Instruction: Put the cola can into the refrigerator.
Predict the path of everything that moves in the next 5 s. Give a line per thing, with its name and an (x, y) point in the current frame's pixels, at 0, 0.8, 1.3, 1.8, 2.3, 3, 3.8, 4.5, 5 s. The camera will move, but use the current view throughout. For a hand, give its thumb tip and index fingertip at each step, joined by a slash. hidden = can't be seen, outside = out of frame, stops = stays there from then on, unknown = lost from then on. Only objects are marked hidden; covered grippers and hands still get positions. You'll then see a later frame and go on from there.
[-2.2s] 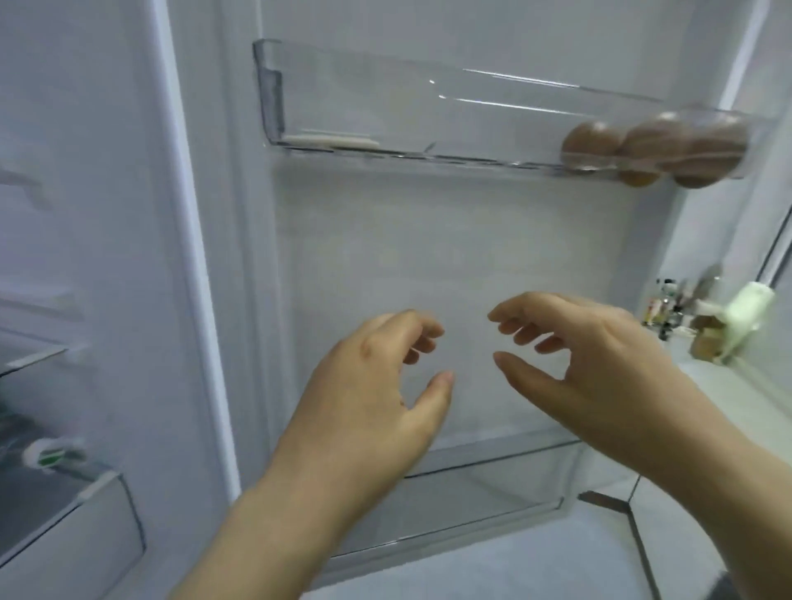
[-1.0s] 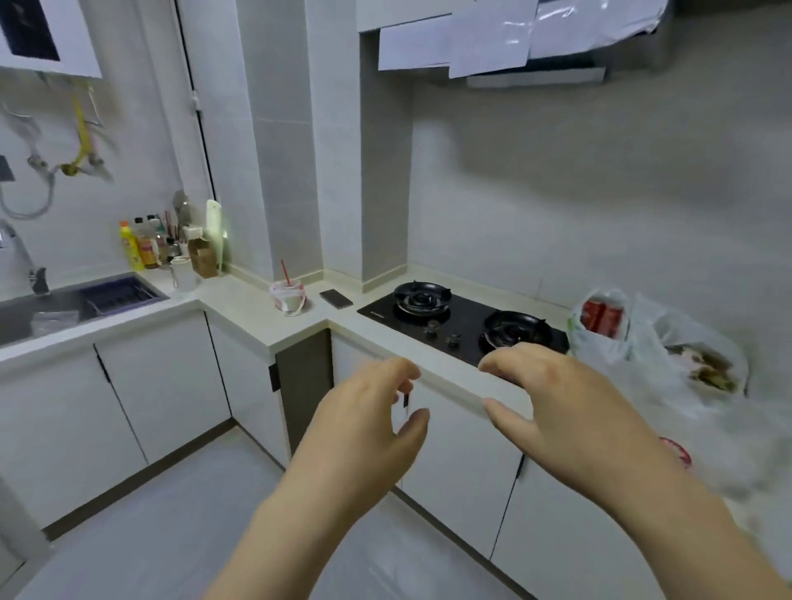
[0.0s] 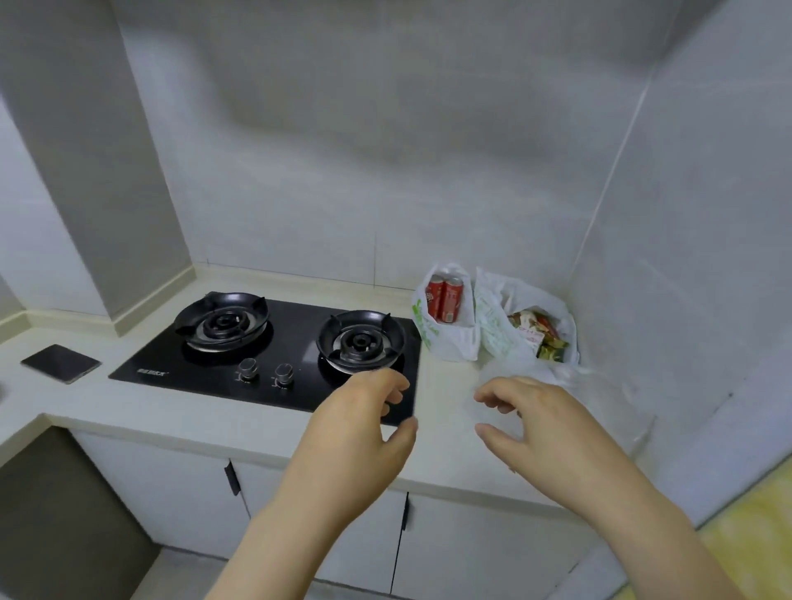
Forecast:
red cola can: (434, 298) (434, 298) (434, 298) (434, 298) (434, 298) (435, 292) (426, 286) (415, 211) (431, 152)
red cola can: (452, 301) (452, 301) (452, 301) (452, 301) (452, 301) (453, 295) (456, 291) (466, 213) (494, 151)
left hand: (415, 411)/(415, 374) (450, 302)/(448, 290) (424, 268)/(425, 257) (424, 265)/(427, 256) (438, 281)/(439, 278) (439, 289)/(436, 275) (433, 278)/(427, 265) (421, 182)/(421, 183) (441, 108)/(437, 117)
right hand: (474, 418)/(468, 394) (485, 310)/(480, 300) (458, 289)/(456, 281) (450, 278)/(450, 273) (457, 282)/(456, 278) (448, 289)/(450, 273) (451, 284)/(456, 270) (466, 179)/(468, 178) (503, 100)/(498, 108)

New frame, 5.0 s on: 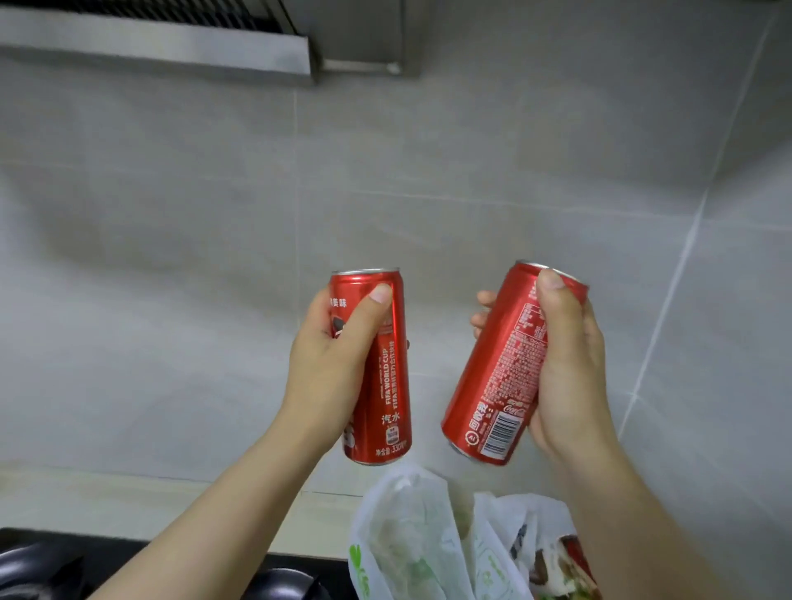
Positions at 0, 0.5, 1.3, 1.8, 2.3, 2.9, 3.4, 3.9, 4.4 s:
red cola can: (371, 366) (346, 372) hidden hidden hidden hidden hidden hidden hidden
red cola can: (512, 362) (529, 334) hidden hidden hidden hidden hidden hidden hidden
left hand: (390, 290)/(382, 292) (395, 266)/(362, 268) unknown
right hand: (537, 276)/(513, 276) (558, 229)/(515, 230) unknown

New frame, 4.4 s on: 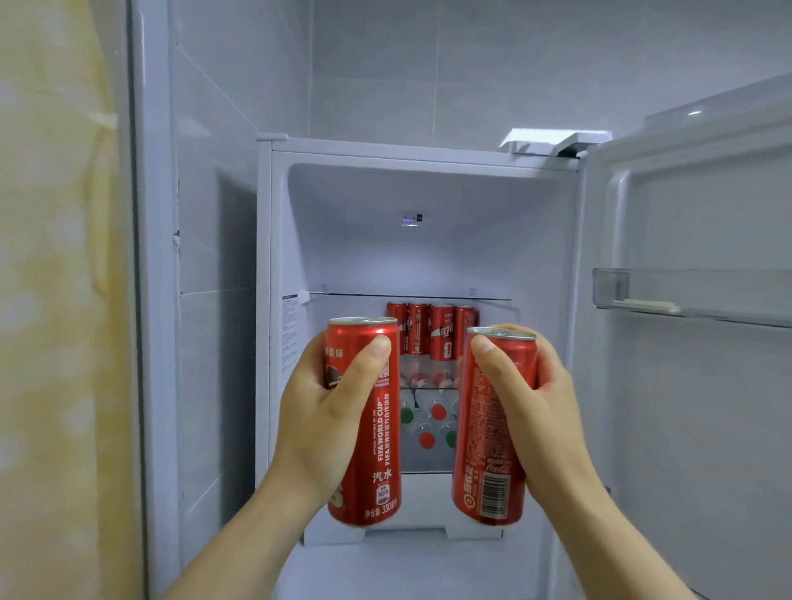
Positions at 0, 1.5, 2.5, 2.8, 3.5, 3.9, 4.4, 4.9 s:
red cola can: (364, 419) (374, 347) (380, 344) (380, 343) (380, 344) (380, 343) (395, 338) (396, 332)
red cola can: (495, 424) (427, 350) (429, 341) (425, 335) (420, 331) stops
left hand: (376, 351)/(373, 336) (386, 321)/(377, 316) (390, 320)/(382, 315) (390, 321)/(382, 315) (389, 321)/(382, 315) (390, 322)/(382, 316) (408, 317)/(394, 313) (410, 323)/(390, 319)
right hand: (469, 345)/(480, 333) (413, 316)/(425, 308) (416, 353)/(434, 346) (418, 355)/(423, 355) (414, 356)/(415, 349) (419, 359)/(420, 348) (434, 366)/(434, 362) (435, 365)/(435, 362)

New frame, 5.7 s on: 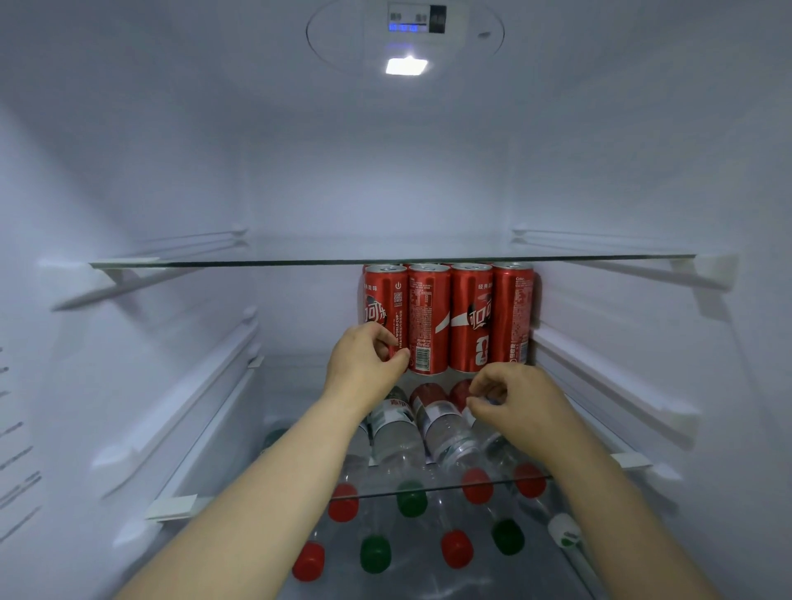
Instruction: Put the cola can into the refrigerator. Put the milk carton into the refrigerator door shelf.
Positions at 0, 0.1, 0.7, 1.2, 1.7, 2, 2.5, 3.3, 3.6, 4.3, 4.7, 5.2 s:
left hand: (406, 348)/(397, 342) (404, 350)/(395, 343) (395, 394)/(387, 383) (410, 402)/(403, 394) outside/(777, 570) unknown
right hand: (465, 396)/(465, 386) (465, 397)/(465, 387) (465, 393)/(465, 389) (502, 431)/(502, 429) outside unknown

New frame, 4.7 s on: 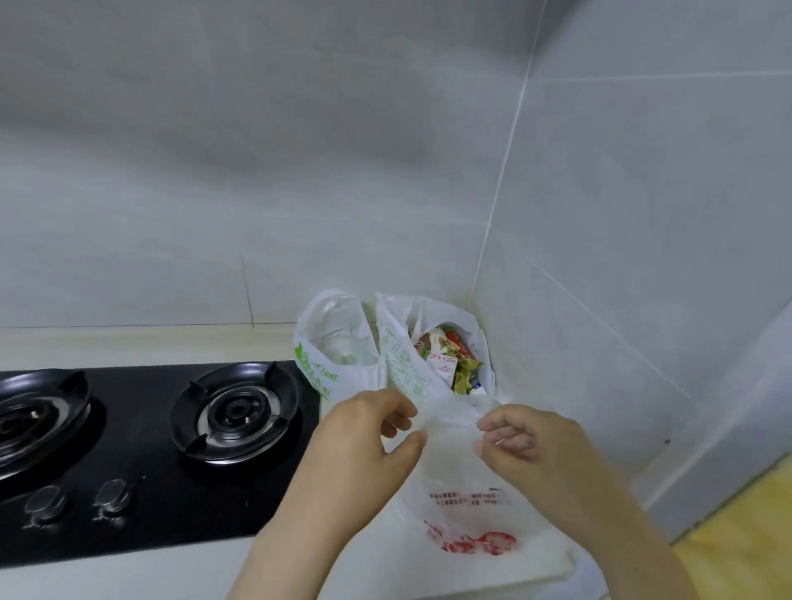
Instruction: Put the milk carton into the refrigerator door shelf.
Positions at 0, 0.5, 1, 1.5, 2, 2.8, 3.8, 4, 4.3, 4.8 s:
white and green milk carton: (441, 367) (441, 367) (441, 367) (433, 362) (432, 371) (480, 357) (476, 335) (479, 303) (468, 227) (397, 186)
white and green milk carton: hidden hidden hidden hidden hidden (428, 365) (431, 351) (423, 313) (384, 245) (308, 202)
left hand: (424, 427)/(422, 412) (436, 346)/(436, 339) (440, 337)/(440, 331) (407, 362)/(390, 344) (406, 355)/(392, 343) (434, 362)/(417, 362) (431, 353)/(419, 349) (420, 312)/(412, 304) (379, 237)/(374, 231) (307, 186)/(296, 183)
right hand: (475, 446)/(475, 433) (475, 351)/(475, 346) (465, 347)/(463, 343) (441, 358)/(444, 343) (431, 370)/(439, 352) (468, 353)/(487, 346) (469, 332)/(484, 323) (472, 303)/(485, 296) (462, 235)/(459, 228) (382, 182)/(382, 170)

